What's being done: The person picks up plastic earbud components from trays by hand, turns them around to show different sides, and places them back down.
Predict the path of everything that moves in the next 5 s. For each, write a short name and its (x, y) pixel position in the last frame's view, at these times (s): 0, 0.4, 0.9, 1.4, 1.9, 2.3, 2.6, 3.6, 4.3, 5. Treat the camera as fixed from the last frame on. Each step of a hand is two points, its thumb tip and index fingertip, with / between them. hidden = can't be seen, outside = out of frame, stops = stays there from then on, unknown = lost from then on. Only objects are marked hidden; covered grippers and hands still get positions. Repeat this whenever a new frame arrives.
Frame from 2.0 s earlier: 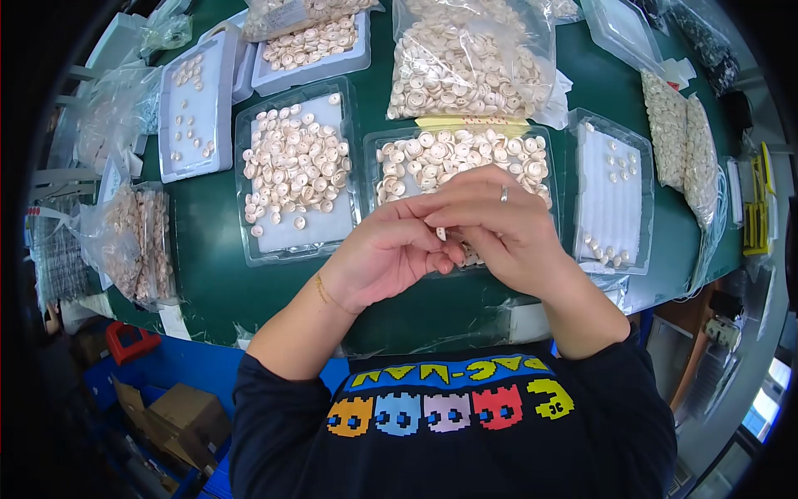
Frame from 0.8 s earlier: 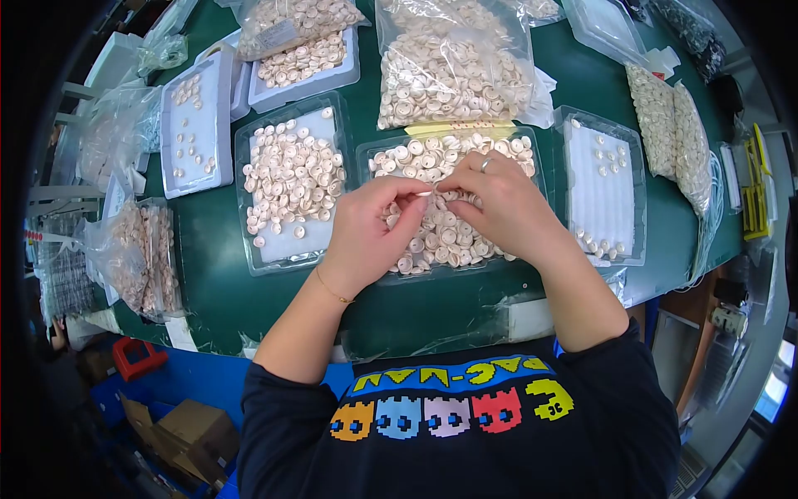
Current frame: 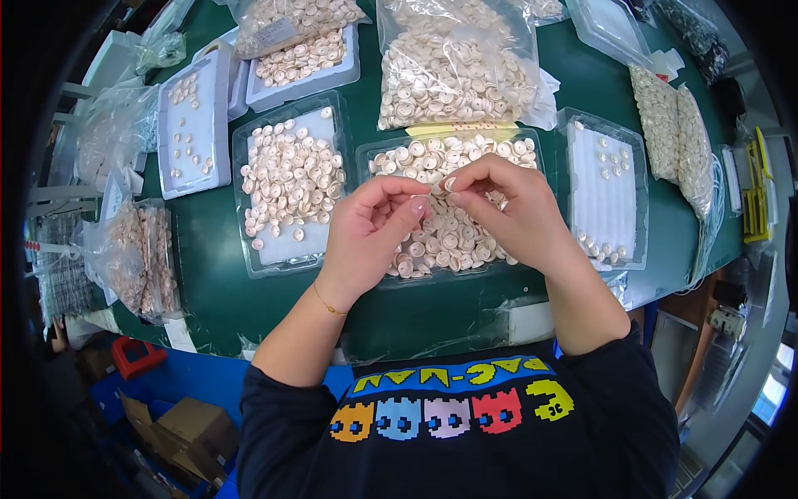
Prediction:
white plastic earbud cap: (420, 197) (422, 205) (426, 222) (428, 223) (411, 214) (422, 214) (411, 216) hidden hidden hidden
white plastic earbud cap: (450, 183) (440, 200) (448, 220) (445, 221) (466, 211) (478, 193) hidden hidden hidden hidden
white plastic earbud cap: hidden hidden hidden hidden hidden hidden hidden (422, 193) (424, 203) (439, 228)
white plastic earbud cap: hidden hidden hidden hidden hidden hidden hidden hidden (458, 190) (461, 224)
left hand: (419, 208)/(423, 192) (421, 216)/(421, 196) (423, 232)/(416, 219) (419, 229)/(416, 217) (410, 209)/(429, 213) (422, 217)/(441, 217) (412, 216)/(432, 195) (423, 202)/(429, 190) (422, 208)/(430, 192) (431, 241)/(430, 226)
right hand: (460, 201)/(459, 192) (455, 211)/(451, 202) (452, 230)/(453, 209) (453, 221)/(453, 204) (466, 205)/(461, 194) (475, 197)/(468, 182) (470, 201)/(458, 196) (464, 196)/(459, 189) (472, 199)/(457, 179) (467, 227)/(464, 211)

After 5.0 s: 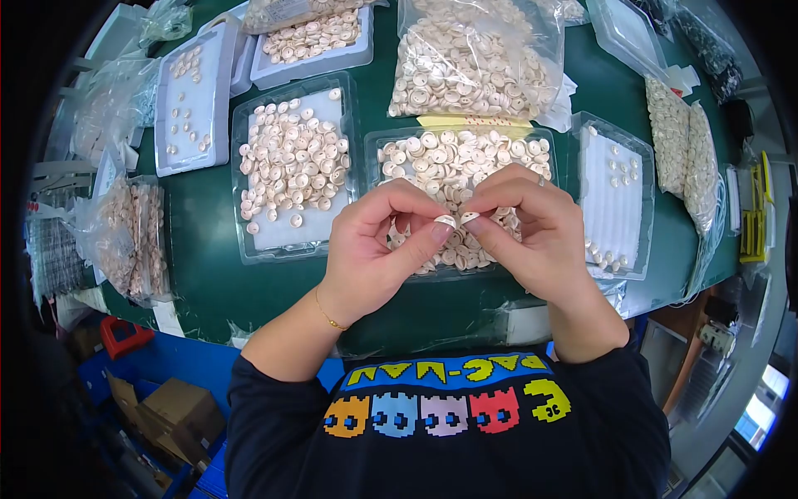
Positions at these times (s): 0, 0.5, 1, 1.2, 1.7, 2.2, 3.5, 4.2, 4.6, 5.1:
white plastic earbud cap: (445, 221) (446, 224) (444, 221) (443, 220) (428, 215) (432, 230) hidden hidden hidden hidden
white plastic earbud cap: (469, 218) (467, 223) (467, 221) (465, 219) (474, 223) (480, 230) hidden hidden hidden hidden
white plastic earbud cap: hidden hidden hidden hidden hidden hidden (431, 189) (437, 223) (431, 221) (427, 220)
white plastic earbud cap: hidden hidden hidden hidden hidden hidden (460, 188) (466, 221) (480, 219) (485, 215)
left hand: (436, 234)/(436, 218) (434, 236)/(428, 223) (434, 233)/(426, 220) (435, 233)/(427, 220) (428, 213)/(440, 210) (430, 222)/(441, 225) (425, 201)/(433, 188) (433, 232)/(434, 197) (429, 223)/(439, 212) (422, 218)/(445, 217)
right hand: (474, 222)/(473, 205) (474, 229)/(471, 208) (472, 229)/(471, 205) (471, 226)/(471, 203) (473, 222)/(463, 207) (488, 227)/(468, 211) (470, 195)/(468, 185) (472, 225)/(471, 207) (478, 212)/(473, 200) (485, 211)/(475, 196)

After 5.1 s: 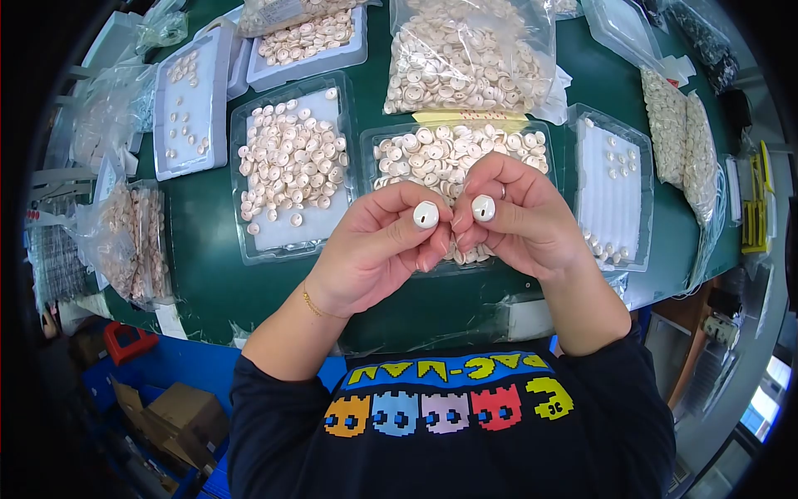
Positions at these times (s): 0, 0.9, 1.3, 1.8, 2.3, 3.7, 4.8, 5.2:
white plastic earbud cap: hidden hidden (442, 203) (428, 209) (439, 220) (441, 219) hidden hidden
white plastic earbud cap: hidden hidden (454, 186) (471, 213) (461, 219) (456, 212) hidden hidden
white plastic earbud cap: hidden hidden hidden hidden hidden hidden (429, 186) (428, 212)
white plastic earbud cap: hidden hidden hidden hidden hidden hidden (458, 187) (468, 213)
left hand: (420, 213)/(442, 212) (428, 198)/(435, 188) (438, 213)/(440, 201) (423, 213)/(435, 199) (437, 232)/(435, 210) (440, 217)/(464, 206) (418, 197)/(420, 187) (422, 222)/(430, 200)
right hand: (483, 205)/(472, 190) (472, 194)/(467, 185) (467, 190)/(463, 182) (479, 216)/(465, 201) (465, 228)/(484, 182) (474, 200)/(468, 195) (473, 192)/(464, 182) (473, 216)/(463, 197)

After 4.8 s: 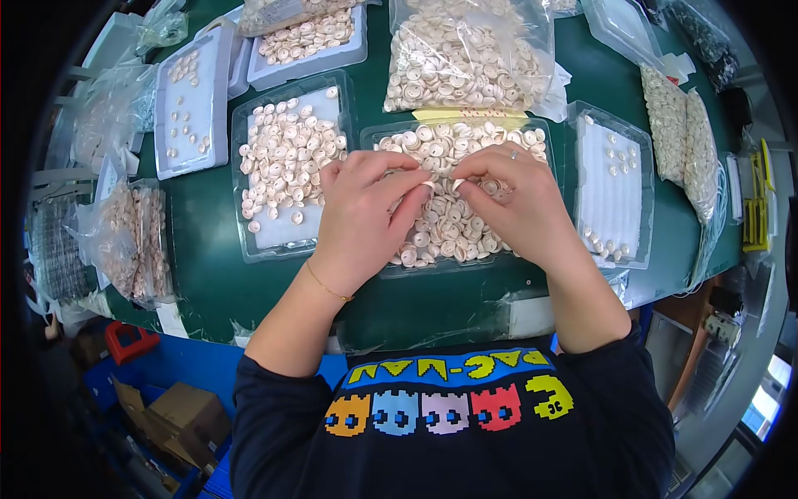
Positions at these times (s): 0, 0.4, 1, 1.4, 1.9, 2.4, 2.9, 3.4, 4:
white plastic earbud cap: (429, 185) (428, 210) (435, 222) (437, 218) (426, 212) (436, 212) hidden hidden hidden
white plastic earbud cap: (458, 185) (467, 210) (470, 214) (471, 217) (481, 207) (450, 210) hidden hidden hidden
white plastic earbud cap: hidden hidden hidden hidden hidden hidden hidden (474, 186) (466, 170)
left hand: (418, 196)/(420, 185) (422, 220)/(429, 198) (428, 233)/(426, 218) (428, 223)/(433, 211) (422, 210)/(444, 208) (437, 208)/(456, 195) (351, 141)/(351, 129) (416, 167)/(412, 161) (439, 182)/(441, 173)
right hand: (473, 190)/(464, 180) (473, 214)/(463, 195) unknown

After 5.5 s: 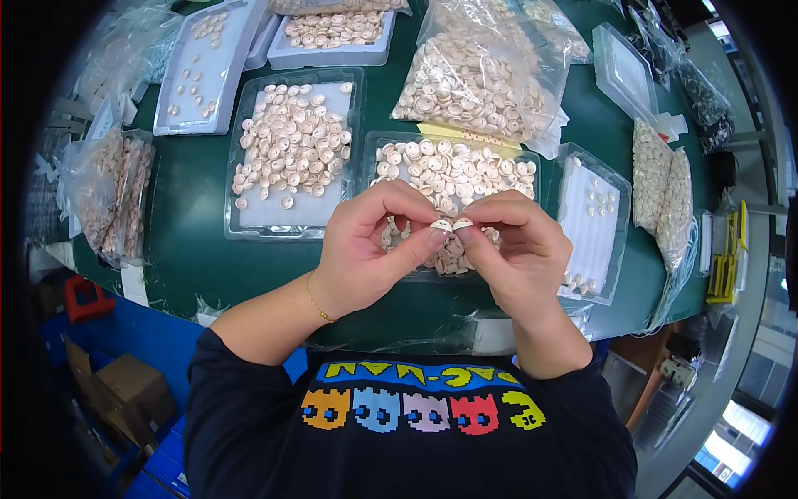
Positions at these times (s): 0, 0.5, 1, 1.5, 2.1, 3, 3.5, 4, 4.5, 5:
white plastic earbud cap: (440, 226) (428, 211) (430, 210) (347, 172) hidden hidden hidden hidden hidden hidden
white plastic earbud cap: (463, 223) (474, 224) (481, 217) hidden hidden hidden hidden hidden hidden hidden
white plastic earbud cap: hidden hidden hidden hidden hidden (435, 206) (433, 211) (440, 227) (439, 226) (427, 213)
white plastic earbud cap: hidden hidden hidden hidden hidden (458, 205) (459, 219) (458, 224) (458, 226) (474, 226)
left hand: (431, 238)/(429, 224) (423, 211)/(440, 209) (425, 210)/(444, 208) (359, 154)/(381, 143) (415, 204)/(427, 189) (428, 205)/(438, 195) (428, 221)/(440, 201) (424, 238)/(435, 206) (427, 234)/(432, 206) (423, 213)/(440, 215)
right hand: (466, 234)/(470, 214) (476, 222)/(465, 200) (482, 216)/(475, 198) (482, 192)/(473, 177) (453, 209)/(447, 189) (462, 210)/(459, 196) (461, 226)/(464, 207) (462, 233)/(466, 214) (463, 230)/(464, 210) (478, 218)/(470, 207)

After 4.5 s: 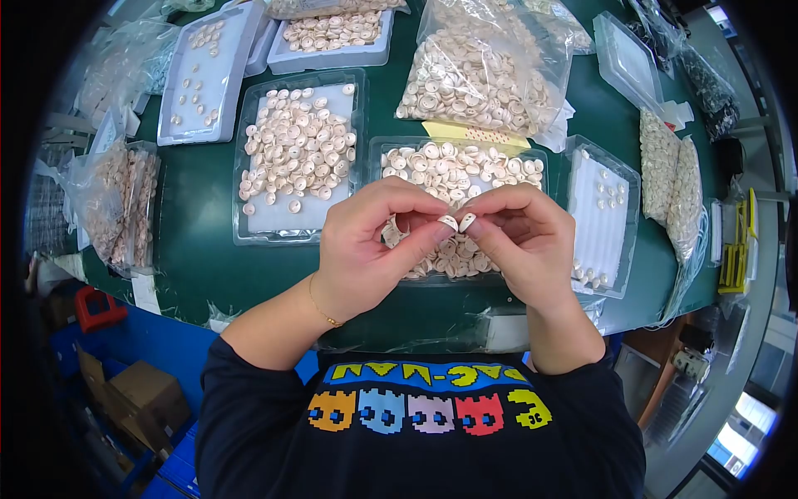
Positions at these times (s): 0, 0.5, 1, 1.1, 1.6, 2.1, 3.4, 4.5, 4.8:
white plastic earbud cap: (448, 222) (435, 210) (432, 223) (396, 202) hidden hidden hidden hidden hidden
white plastic earbud cap: (466, 222) (482, 221) hidden hidden hidden hidden hidden hidden hidden
white plastic earbud cap: hidden hidden hidden hidden hidden (437, 187) (447, 225) (356, 176) hidden
white plastic earbud cap: hidden hidden hidden hidden (448, 214) (465, 204) (478, 224) (371, 171) hidden
left hand: (436, 231)/(439, 202) (431, 210)/(448, 211) (437, 212)/(462, 198) (398, 178)/(423, 161) (390, 173)/(393, 161) (431, 199)/(434, 189) (437, 224)/(438, 216) (370, 156)/(393, 152) (361, 135)/(361, 132)
right hand: (472, 225)/(472, 206) (487, 213)/(478, 202) (475, 206)/(466, 195) (481, 196)/(472, 184) (460, 213)/(453, 204) (468, 201)/(459, 197) (481, 222)/(479, 203) (492, 192)/(486, 179) (488, 185)/(482, 174)

